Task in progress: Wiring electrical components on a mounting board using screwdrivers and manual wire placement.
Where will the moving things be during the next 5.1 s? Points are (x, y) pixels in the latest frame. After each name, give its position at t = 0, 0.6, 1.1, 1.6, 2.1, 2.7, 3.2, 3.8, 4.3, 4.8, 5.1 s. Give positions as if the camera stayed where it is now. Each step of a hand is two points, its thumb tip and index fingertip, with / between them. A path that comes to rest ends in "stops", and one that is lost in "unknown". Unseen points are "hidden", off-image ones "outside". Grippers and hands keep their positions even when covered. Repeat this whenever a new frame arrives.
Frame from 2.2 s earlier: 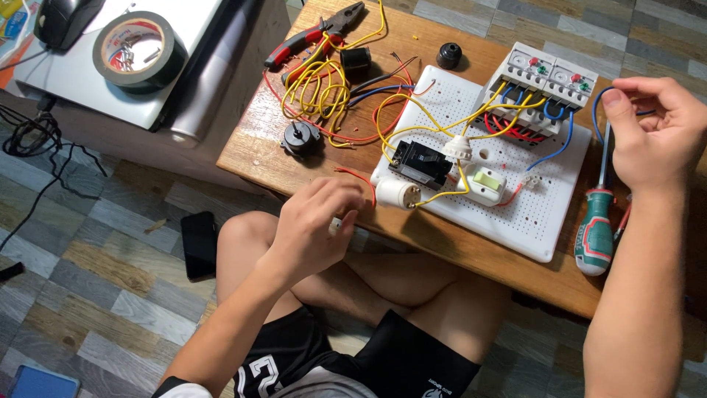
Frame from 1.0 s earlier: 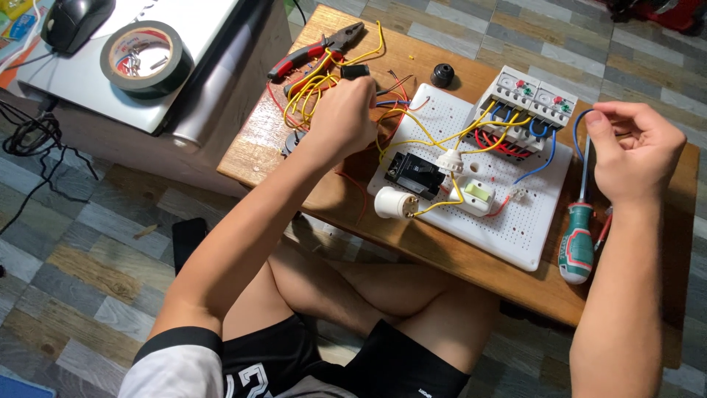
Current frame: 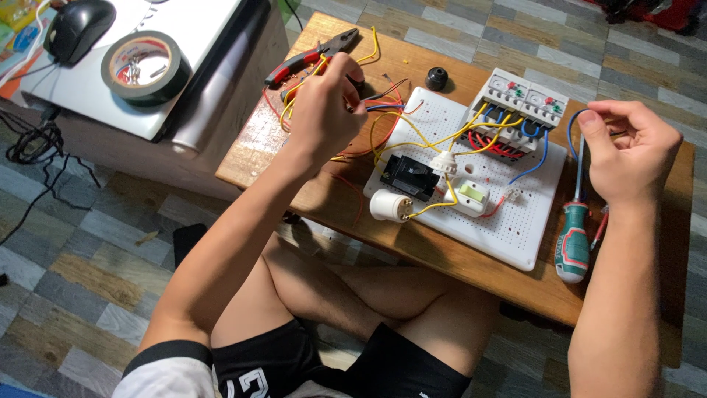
short red wire: (356, 83) (491, 146) (553, 144) (535, 146) (528, 143) (521, 168) (507, 191) (539, 124) (530, 134) (522, 140) (519, 148)
left hand: (357, 106)/(356, 80) (481, 137)/(452, 113) (541, 152)/(562, 139) (519, 147)/(523, 143) (515, 150)/(507, 151) (512, 179)/(514, 173) (490, 189)/(504, 188) (523, 128)/(528, 127) (516, 130)/(521, 136) (513, 140)/(515, 132) (522, 141)/(517, 132)
right hand: (585, 114)/(593, 105) (478, 178)/(499, 159) (538, 161)/(562, 152) (537, 161)/(553, 149) (531, 150)/(542, 145) (536, 175)/(543, 166) (598, 185)/(620, 181) (572, 127)/(570, 124) (546, 126)/(537, 131) (529, 146)/(528, 152) (532, 156)/(521, 154)

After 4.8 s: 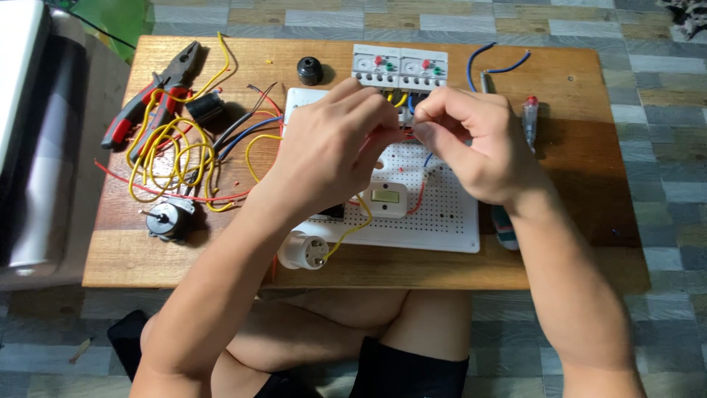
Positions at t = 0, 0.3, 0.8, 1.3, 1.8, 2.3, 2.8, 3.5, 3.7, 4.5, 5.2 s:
clear red tester screwdriver: (530, 130) (530, 130) (530, 130) (530, 130) (530, 130) (575, 112) (649, 129) (434, 150) (423, 162) (458, 207) (423, 187)
short red wire: (404, 130) (407, 139) (410, 141) (409, 183) (427, 193) (420, 185) (400, 202) hidden hidden hidden hidden
white perforated mounting board with components: (381, 174) (381, 174) (381, 174) (381, 174) (381, 174) (381, 174) (374, 166) (351, 164) stops
left hand: (394, 134)/(389, 128) (402, 134)/(390, 129) (404, 139)/(390, 140) (398, 189)/(398, 188) (421, 211)/(414, 191) (407, 228)/(416, 185) (388, 221)/(395, 200) (386, 214)/(385, 194) (386, 214)/(385, 197) (387, 215)/(391, 197) (383, 213)/(389, 193)
right hand: (418, 132)/(418, 139) (429, 138)/(416, 140) (434, 137)/(424, 144) (472, 118)/(479, 106) (512, 117)/(546, 90) (550, 88)/(555, 62) (577, 62)/(599, 58) (457, 135)/(494, 93) (450, 144)/(482, 98) (427, 136)/(449, 103) (394, 121)/(403, 83)

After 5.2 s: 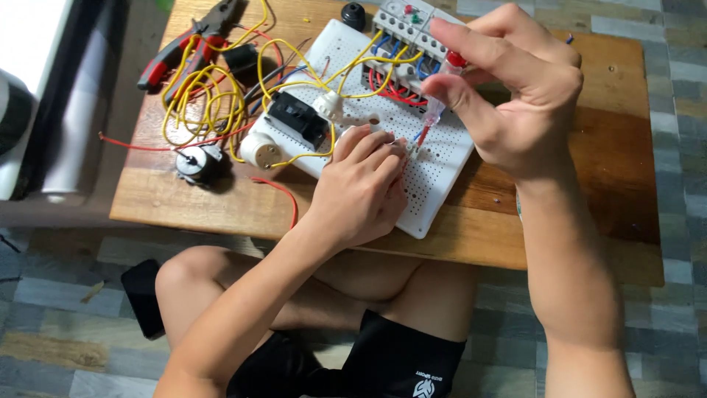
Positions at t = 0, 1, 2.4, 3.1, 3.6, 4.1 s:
clear red tester screwdriver: (437, 102) (516, 164) (468, 96) (481, 94) (495, 96) (501, 94)
left hand: (396, 178)/(405, 157) (399, 185)/(407, 163) (397, 183)/(406, 162) (396, 183)/(401, 172) (401, 180)/(403, 171) (404, 178)/(398, 183)
right hand: (417, 77)/(431, 34) (453, 64)/(459, 44) (443, 77)/(448, 59) (451, 70)/(457, 48) (455, 63)/(461, 41) (466, 64)/(466, 43)

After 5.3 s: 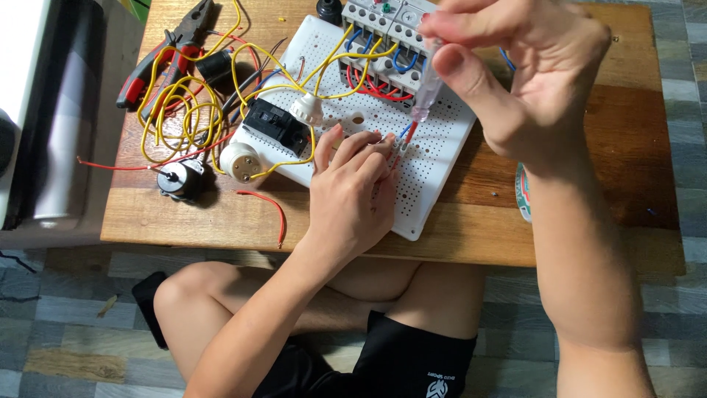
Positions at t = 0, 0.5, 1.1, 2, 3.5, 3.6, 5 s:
right hand: (429, 59)/(445, 37) (425, 57)/(443, 34) (423, 62)/(446, 37) (419, 70)/(452, 45) (423, 61)/(445, 45) stops

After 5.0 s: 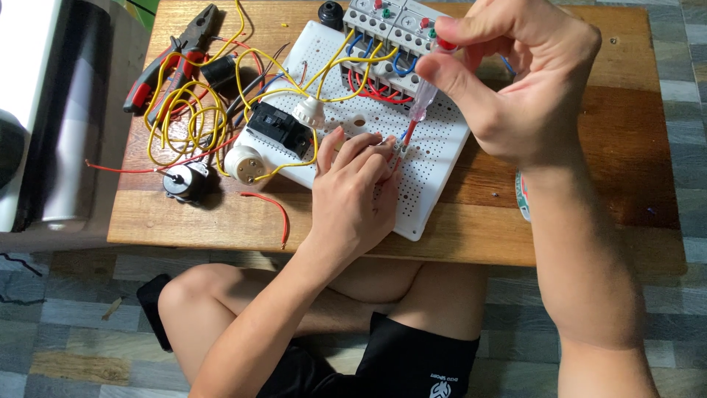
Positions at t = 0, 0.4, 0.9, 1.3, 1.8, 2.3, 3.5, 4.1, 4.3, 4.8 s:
right hand: (420, 61)/(445, 39) (420, 59)/(442, 39) (419, 68)/(432, 37) (422, 49)/(448, 40) (421, 67)/(435, 44) (412, 48)/(435, 38) (415, 48)/(440, 42) (420, 68)/(417, 46) (408, 72)/(417, 51) (413, 59)/(419, 45)

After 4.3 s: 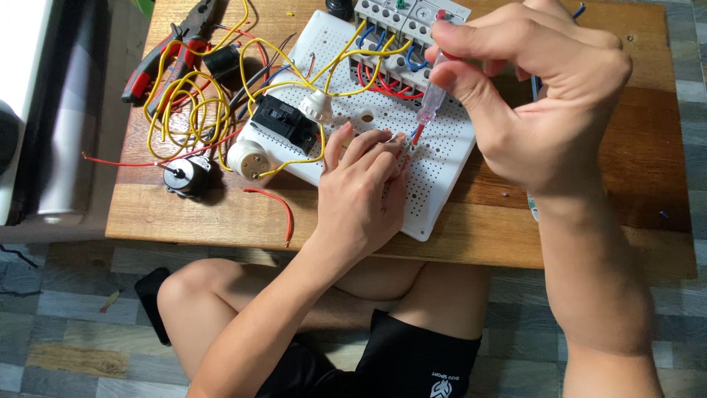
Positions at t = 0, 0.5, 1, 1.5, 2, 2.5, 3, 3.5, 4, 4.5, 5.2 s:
clear red tester screwdriver: (434, 94) (442, 89) (440, 96) (493, 71) (503, 109) (505, 118) (510, 121) (524, 147) stops
short red wire: hidden hidden hidden hidden hidden hidden (378, 176) (382, 181) (359, 180) (378, 164) (379, 153)
white round lamp socket: (249, 160) (249, 160) (249, 160) (249, 160) (249, 160) (249, 160) (220, 135) (302, 125) (321, 105) (243, 145) (290, 148)
left hand: (400, 174)/(397, 174) (401, 174)/(397, 176) (398, 172)/(399, 165) (399, 172)/(398, 170) (405, 174)/(405, 171) (398, 173)/(401, 171) (334, 167)/(337, 160) (336, 145)/(314, 116) (331, 122)/(318, 96) (343, 112)/(317, 86) (333, 145)/(320, 87)
right hand: (425, 65)/(437, 42) (432, 51)/(439, 36) (442, 55)/(453, 37) (558, 14)/(559, 5) (507, 55)/(505, 45) (492, 70)/(494, 59) (499, 76)/(499, 69) (412, 160)/(415, 163) (389, 165)/(377, 186) (391, 172)/(375, 157) (388, 162)/(387, 158)

